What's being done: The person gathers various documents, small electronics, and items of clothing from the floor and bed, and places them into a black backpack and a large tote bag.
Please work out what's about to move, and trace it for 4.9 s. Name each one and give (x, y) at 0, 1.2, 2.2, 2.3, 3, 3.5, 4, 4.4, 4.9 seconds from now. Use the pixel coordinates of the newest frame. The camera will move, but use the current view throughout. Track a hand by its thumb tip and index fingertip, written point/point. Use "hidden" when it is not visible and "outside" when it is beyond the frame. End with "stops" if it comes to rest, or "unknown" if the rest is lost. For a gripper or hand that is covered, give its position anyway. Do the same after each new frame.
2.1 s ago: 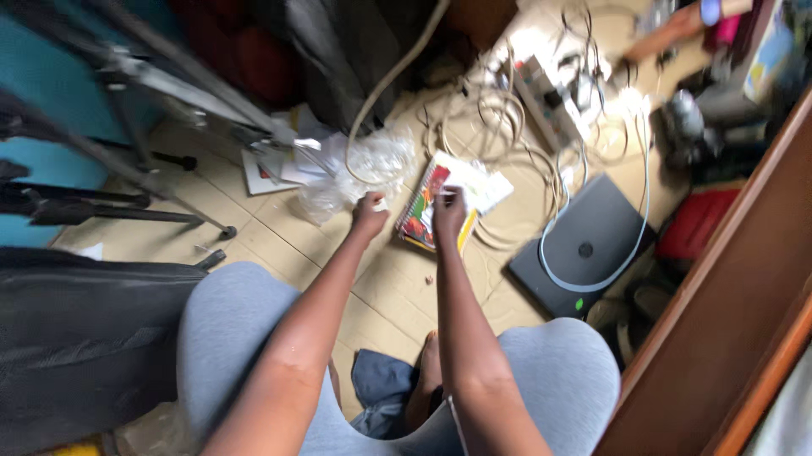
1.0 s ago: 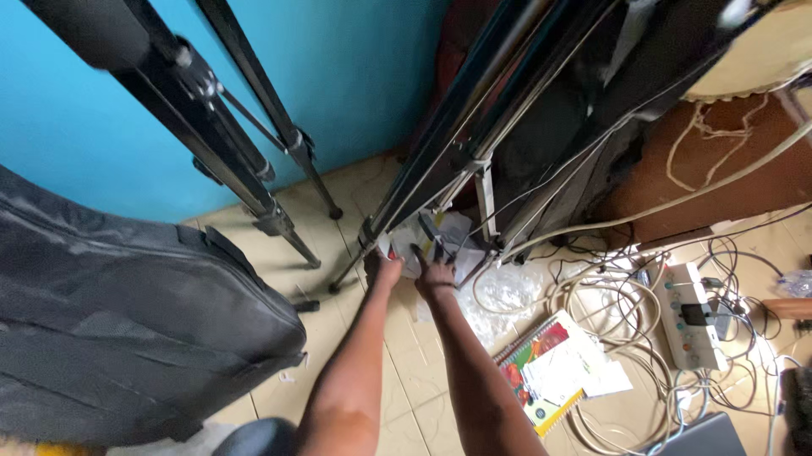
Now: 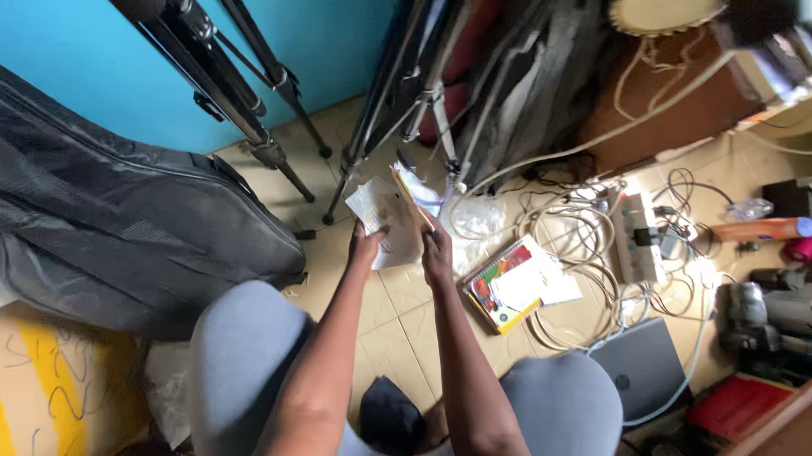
bundle of white and yellow papers: (416, 203) (459, 348) (524, 394) (537, 401) (454, 330) (472, 327) (517, 363) (517, 363) hidden
flat white iPhone box: (384, 225) (408, 341) (422, 306) (421, 304) (405, 293) hidden hidden hidden hidden
blue-bordered leaflet: hidden (402, 291) (402, 291) (402, 291) (402, 291) (402, 291) (434, 295) (478, 327) (477, 331)
small white paper slip: hidden hidden hidden hidden hidden hidden hidden (408, 296) (383, 279)
left hand: (386, 230)/(375, 215) (411, 303)/(425, 313) (418, 295)/(417, 285) (413, 286)/(416, 280) (413, 298)/(407, 285) (401, 294)/(389, 277) (380, 271)/(375, 266) (388, 280)/(379, 271) (384, 284)/(374, 271)
right hand: (423, 234)/(420, 212) (425, 380)/(432, 351) (491, 378)/(508, 371) (501, 380)/(521, 376) (415, 320)/(435, 316) (442, 326)/(473, 342) (384, 320)/(384, 300) (455, 317)/(463, 316) (455, 321)/(463, 316)

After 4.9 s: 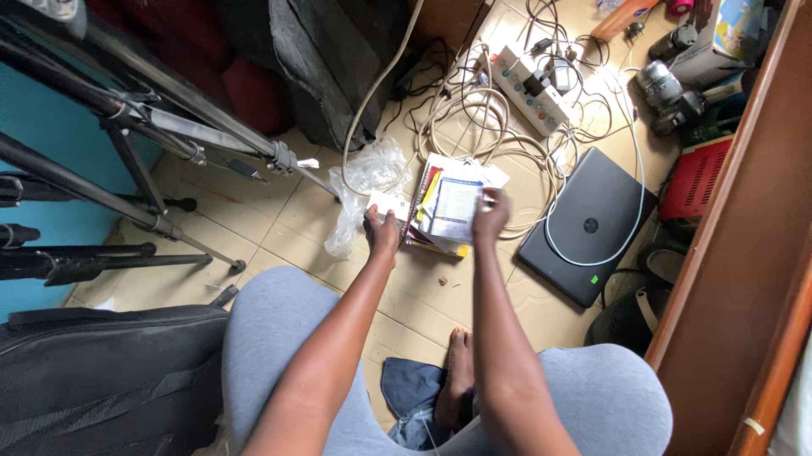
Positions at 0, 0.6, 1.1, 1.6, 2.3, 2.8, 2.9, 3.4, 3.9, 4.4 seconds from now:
stack of spiral notebooks and papers: (453, 205) (453, 205) (453, 205) (476, 232) (510, 240) (737, 420) outside hidden hidden hidden
blue-bordered leaflet: (455, 208) (454, 208) (454, 208) (470, 233) (494, 247) (645, 355) outside hidden hidden hidden
small white paper slip: (388, 205) (385, 219) (420, 221) (429, 229) (439, 247) (493, 219) (512, 219) outside outside outside
left hand: (391, 210)/(377, 204) (360, 219)/(356, 215) (375, 221)/(367, 218) (415, 232)/(388, 217) (433, 252)/(406, 235) (474, 234)/(466, 216) (492, 239)/(482, 218) outside outside outside
right hand: (476, 199)/(480, 190) (399, 232)/(393, 221) (422, 210)/(431, 212) (438, 239)/(467, 248) (442, 268)/(448, 256) (508, 261)/(523, 227) (535, 274)/(543, 234) outside outside outside

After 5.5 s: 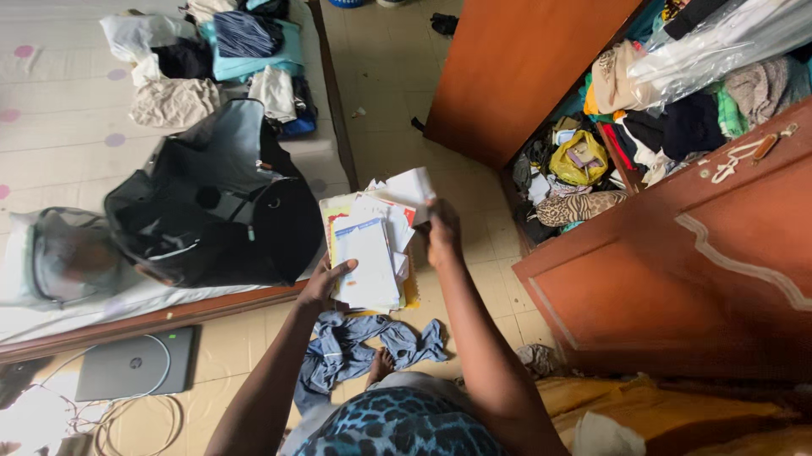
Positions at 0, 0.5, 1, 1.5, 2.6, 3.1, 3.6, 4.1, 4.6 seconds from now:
stack of spiral notebooks and papers: (368, 253) (408, 160) (452, 93) (451, 48) outside outside (595, 10) (527, 85) (514, 104)
blue-bordered leaflet: (365, 261) (412, 161) (453, 98) (451, 50) outside outside (595, 11) (523, 84) (510, 101)
small white paper slip: (409, 190) (420, 161) (454, 91) (450, 43) outside outside (599, 10) (524, 85) (510, 104)
black, grey and red backpack: hidden hidden hidden hidden outside outside outside outside (600, 84)
left hand: (353, 263)/(352, 244) (407, 168)/(396, 159) (442, 95)/(435, 88) (448, 34)/(438, 35) outside outside outside (548, 85)/(546, 97) (547, 127)/(558, 133)
right hand: (430, 201)/(427, 201) (429, 162)/(434, 159) (459, 101)/(481, 99) (460, 60)/(455, 75) outside outside (590, 19)/(588, 31) (521, 73)/(519, 92) (509, 89)/(506, 109)

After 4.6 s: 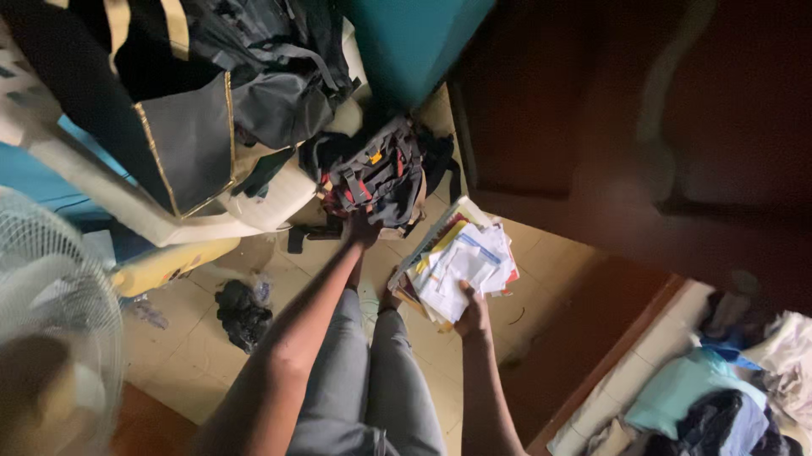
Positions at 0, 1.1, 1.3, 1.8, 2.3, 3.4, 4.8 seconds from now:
stack of spiral notebooks and papers: (457, 263) (462, 287) (454, 292) (438, 320) (445, 449) outside outside
blue-bordered leaflet: (462, 271) (468, 295) (459, 301) (438, 327) outside outside outside
small white paper slip: (467, 266) (473, 293) (463, 297) (444, 323) outside outside outside
black, grey and red backpack: (374, 175) (400, 184) (396, 195) (388, 236) (397, 332) (391, 408) (381, 415)
left hand: (384, 218)/(371, 201) (382, 207)/(371, 193) (357, 189)/(336, 178) (383, 274)/(379, 251) (421, 352)/(426, 344) outside (360, 414)/(350, 407)
right hand: (463, 285)/(462, 268) (469, 306)/(463, 292) (461, 310)/(459, 298) (443, 339)/(439, 325) outside/(443, 453) outside outside

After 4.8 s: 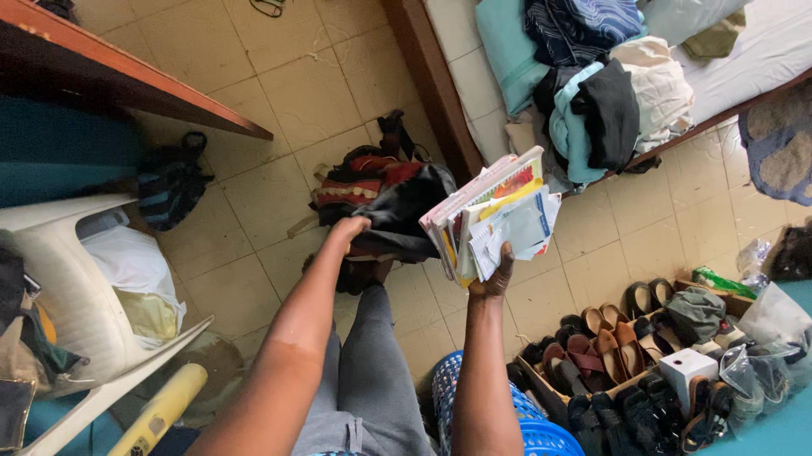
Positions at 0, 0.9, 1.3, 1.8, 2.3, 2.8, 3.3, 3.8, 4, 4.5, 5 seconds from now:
stack of spiral notebooks and papers: (495, 218) (442, 250) (446, 207) (433, 243) (441, 232) (418, 232) (422, 235) hidden hidden hidden hidden
black, grey and red backpack: (384, 209) (390, 208) (391, 203) (397, 204) (397, 203) (407, 211) (418, 206) (411, 204) (409, 204) (397, 211) (360, 235)
left hand: (373, 224)/(365, 227) (369, 186)/(366, 205) (365, 190)/(363, 199) (362, 191)/(360, 202) (384, 205)/(386, 219) (379, 229)/(383, 234) (389, 264)/(383, 258) (374, 235)/(372, 235) (370, 233)/(368, 236) (357, 221)/(344, 223) (289, 216)/(294, 230)
right hand: (507, 249)/(496, 221) (446, 260)/(458, 228) (446, 220)/(471, 193) (437, 247)/(450, 220) (442, 235)/(458, 209) (410, 211)/(423, 200) (412, 198)/(431, 190) (401, 222)/(419, 214) (392, 223)/(410, 213) (435, 243)/(455, 227) (411, 236)/(408, 228)

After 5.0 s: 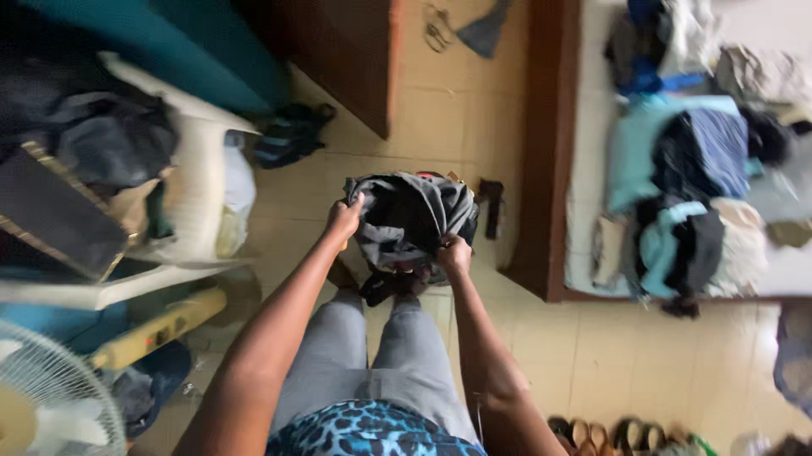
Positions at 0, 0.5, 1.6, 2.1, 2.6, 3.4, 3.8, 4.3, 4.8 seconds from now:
black, grey and red backpack: (409, 228) (325, 211) (210, 240) (210, 240) (210, 240) hidden hidden hidden hidden
left hand: (363, 195)/(358, 211) (271, 200)/(259, 209) (332, 287)/(350, 250) (438, 254)/(468, 217) (514, 147)/(553, 99) outside outside outside outside
right hand: (443, 248)/(443, 241) (369, 216)/(368, 208) (367, 276)/(361, 260) (482, 254)/(478, 237) (562, 117)/(567, 115) outside outside outside outside

